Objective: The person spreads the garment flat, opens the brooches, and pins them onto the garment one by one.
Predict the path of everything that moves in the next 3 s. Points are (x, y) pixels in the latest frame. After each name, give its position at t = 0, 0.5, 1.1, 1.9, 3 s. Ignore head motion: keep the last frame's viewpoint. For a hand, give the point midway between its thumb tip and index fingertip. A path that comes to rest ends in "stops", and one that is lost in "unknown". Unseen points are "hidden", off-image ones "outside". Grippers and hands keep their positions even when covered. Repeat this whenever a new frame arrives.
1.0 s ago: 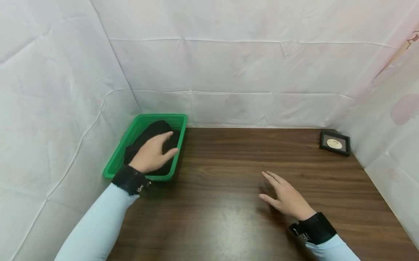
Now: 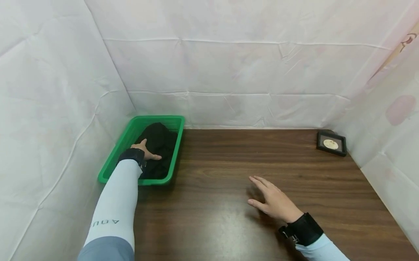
black button-up shirt: (156, 147) (160, 145) (162, 147) (159, 139) (163, 124)
left hand: (149, 148) (151, 155) (148, 150) (135, 127) (123, 97)

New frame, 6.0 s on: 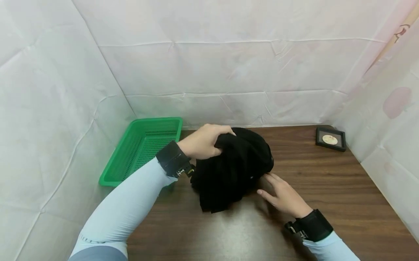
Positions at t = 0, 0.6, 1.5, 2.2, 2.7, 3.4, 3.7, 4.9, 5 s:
black button-up shirt: (232, 168) (234, 188) (232, 187) (231, 187) (230, 194) (227, 188) (227, 188) (227, 181) (227, 181)
left hand: (229, 144) (230, 161) (213, 150) (205, 172) (206, 174) (207, 161) (207, 151) (214, 127) (215, 128)
right hand: (259, 182) (261, 191) (261, 194) (247, 184) (217, 174) (227, 164) (234, 162) (256, 161) (253, 159)

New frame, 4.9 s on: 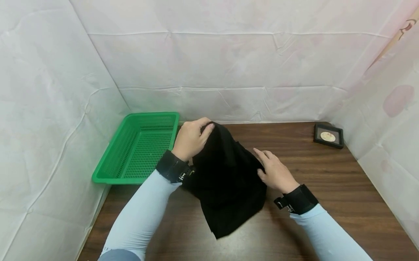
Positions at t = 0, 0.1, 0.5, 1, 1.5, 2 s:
left hand: (213, 125) (214, 126) (223, 130) (217, 153) (207, 148) (201, 141)
right hand: (255, 159) (252, 158) (236, 158) (246, 153) (247, 170) (258, 149)

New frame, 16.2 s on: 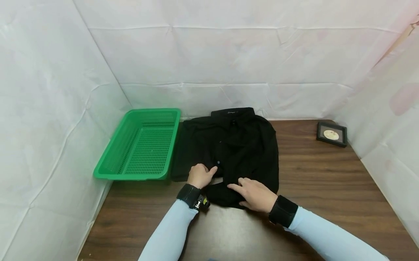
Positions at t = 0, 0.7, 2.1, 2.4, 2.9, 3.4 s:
black button-up shirt: (232, 153) (232, 149) (236, 171) stops
left hand: (210, 173) (205, 163) (207, 193) (212, 197) (208, 192) (207, 192)
right hand: (233, 197) (271, 178) (309, 177) (281, 180) (281, 186) (300, 171)

